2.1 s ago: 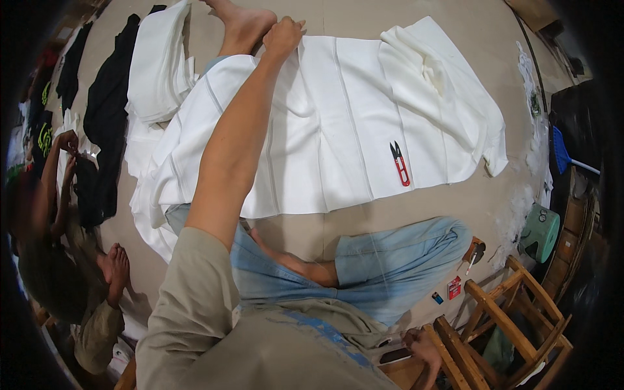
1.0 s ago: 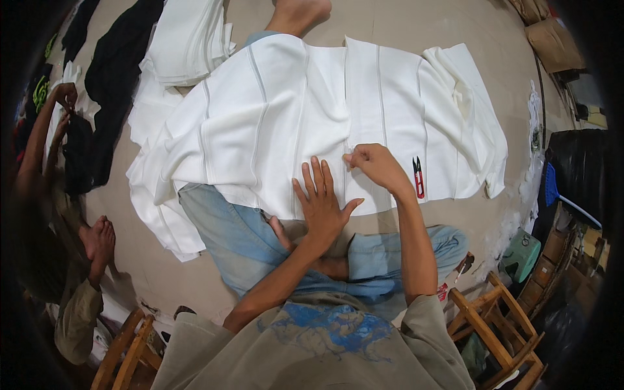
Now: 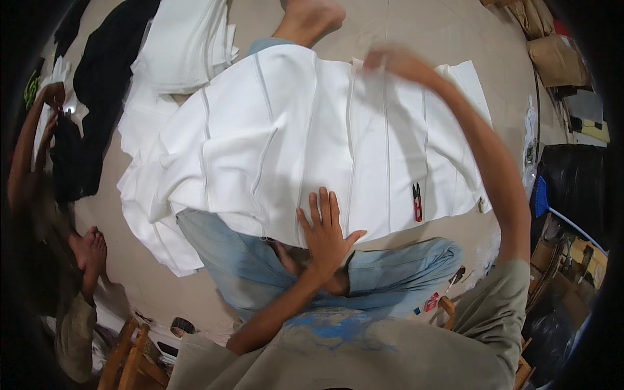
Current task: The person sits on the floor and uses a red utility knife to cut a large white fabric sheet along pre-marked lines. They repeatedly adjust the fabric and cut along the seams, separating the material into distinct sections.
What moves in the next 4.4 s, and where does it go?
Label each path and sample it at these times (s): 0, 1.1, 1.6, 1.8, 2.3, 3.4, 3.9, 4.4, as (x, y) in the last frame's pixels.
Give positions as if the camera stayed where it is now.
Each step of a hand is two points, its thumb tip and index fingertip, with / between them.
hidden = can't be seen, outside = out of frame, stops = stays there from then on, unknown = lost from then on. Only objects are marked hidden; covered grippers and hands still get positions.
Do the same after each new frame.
right hand: (377, 73)/(374, 64) (365, 39)/(369, 51) (414, 185)/(428, 185) (419, 117)/(423, 138) (374, 161)/(396, 159) unknown

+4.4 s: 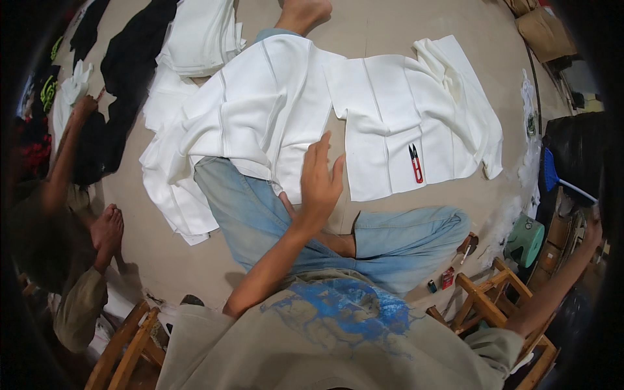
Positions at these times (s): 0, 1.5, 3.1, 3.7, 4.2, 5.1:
red thread snips: (415, 164) (415, 164) (387, 198) stops
shorter white fabric section: (417, 117) (447, 119) (459, 106) stops
left hand: (341, 156)/(322, 135) (444, 92)/(429, 95) (370, 205)/(377, 195) (349, 201)/(361, 182) (345, 204)/(358, 182) (345, 201)/(352, 173)
right hand: (597, 205)/(595, 195) (413, 175)/(415, 180) (515, 225)/(515, 231) (522, 236)/(519, 236) (511, 238)/(519, 236) (528, 245)/(540, 243)

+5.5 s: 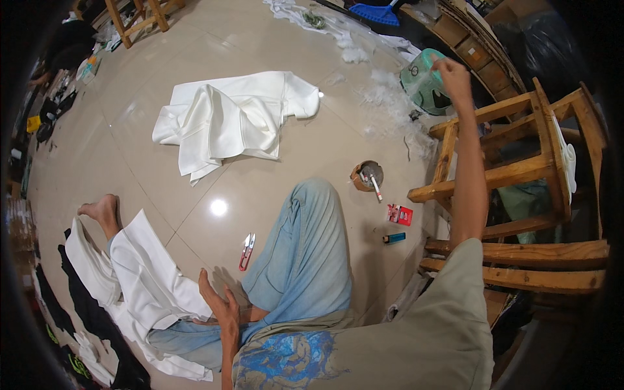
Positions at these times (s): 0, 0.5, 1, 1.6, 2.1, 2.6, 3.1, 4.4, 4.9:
red thread snips: (248, 253) (248, 253) (248, 253) (248, 253) (248, 253) (248, 254) (208, 263) (282, 149) (211, 207)
long white fabric sheet with seam lines: (150, 289) (150, 289) (150, 289) (150, 289) (150, 289) (150, 289) (156, 311) (170, 312) (198, 285)
left hand: (223, 288)/(203, 272) (230, 284)/(214, 266) (326, 158)/(315, 119) (368, 116)/(367, 96) (380, 69)/(386, 37) (174, 320)/(163, 299) (161, 346)/(144, 343) (187, 330)/(170, 317) (205, 268)/(181, 262)
right hand: (436, 60)/(438, 69) (424, 122)/(425, 108) (416, 79)/(396, 94) (473, 103)/(472, 103) (334, 172)/(328, 168) (259, 249)/(252, 246) (194, 258)/(198, 258) (271, 158)/(280, 161) (216, 202)/(211, 203)

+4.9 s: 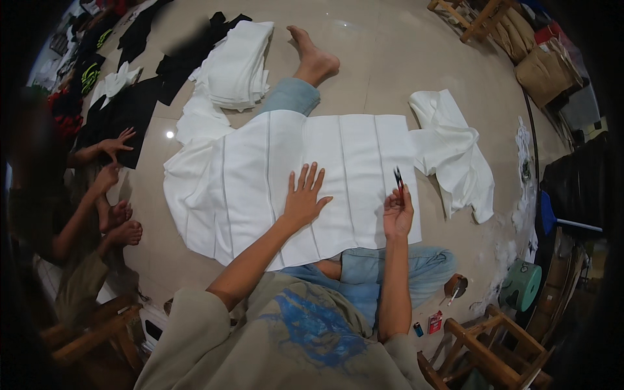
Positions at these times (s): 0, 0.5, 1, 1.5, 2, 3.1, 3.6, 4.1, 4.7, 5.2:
red thread snips: (400, 185) (390, 147) (387, 120) (382, 121) (380, 120) (345, 121) (343, 120) (348, 119) (325, 124) (316, 121)
long white fabric sheet with seam lines: (291, 190) (289, 190) (310, 196) (311, 193) (312, 194) (301, 196) (302, 196) (301, 197) (293, 197) (288, 195)
left hand: (329, 198)/(321, 171) (355, 138)/(355, 118) (369, 122)/(365, 118) (369, 118)/(365, 116) (369, 118)/(365, 116) (334, 120)/(331, 120) (334, 118)/(333, 120) (332, 123)/(329, 121) (306, 121)/(305, 117) (306, 118)/(307, 119)
right hand: (409, 190)/(403, 184) (397, 141)/(383, 138) (388, 115)/(374, 124) (382, 114)/(370, 129) (381, 114)/(370, 129) (345, 115)/(335, 130) (344, 114)/(335, 129) (350, 112)/(341, 127) (329, 117)/(316, 133) (320, 115)/(306, 127)

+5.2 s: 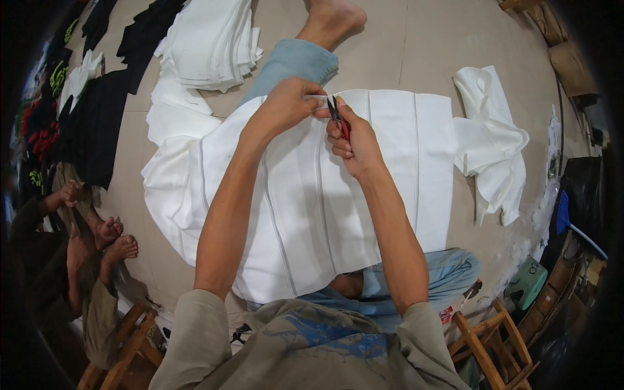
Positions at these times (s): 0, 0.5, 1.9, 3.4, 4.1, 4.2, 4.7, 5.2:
red thread snips: (338, 118) (340, 116) (404, 135) (349, 130) (398, 135) (410, 141) (453, 135) (362, 120)
long white fabric sheet with seam lines: (297, 195) (297, 194) (300, 196) (314, 191) (314, 192) (316, 192) (314, 187) (314, 187)
left hand: (320, 102)/(321, 100) (321, 98)/(321, 101) (288, 115)/(282, 105) (337, 117)/(332, 122) (309, 123)/(314, 111) (308, 120)/(312, 107) (345, 105)/(340, 102) (343, 101)/(345, 100)
right hand: (342, 99)/(320, 117) (341, 97)/(321, 116) (398, 132)/(406, 129) (353, 113)/(336, 134) (388, 126)/(392, 130) (402, 133)/(408, 134) (451, 124)/(441, 129) (367, 100)/(341, 118)

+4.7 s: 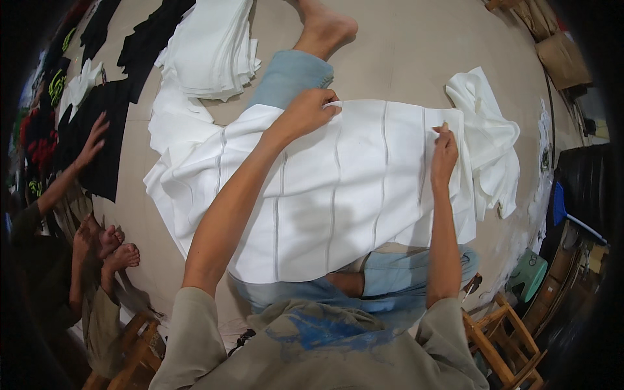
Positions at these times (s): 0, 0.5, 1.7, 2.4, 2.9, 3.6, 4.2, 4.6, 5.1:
red thread snips: (444, 135) (357, 123) (353, 121) (387, 131) (447, 155) (354, 137) (352, 134) (351, 131) (365, 133)
left hand: (340, 110)/(336, 108) (338, 106)/(340, 106) (339, 106)/(342, 107) (325, 124)/(316, 117) (358, 115)/(349, 106) (341, 123)/(341, 123) (342, 120)/(341, 122) (340, 123)/(339, 124) (338, 129)/(336, 125)
right hand: (441, 123)/(432, 130) (361, 105)/(338, 122) (355, 103)/(334, 122) (375, 116)/(379, 115) (441, 150)/(449, 139) (360, 119)/(337, 137) (357, 117)/(337, 136) (357, 114)/(338, 134) (370, 118)/(356, 133)

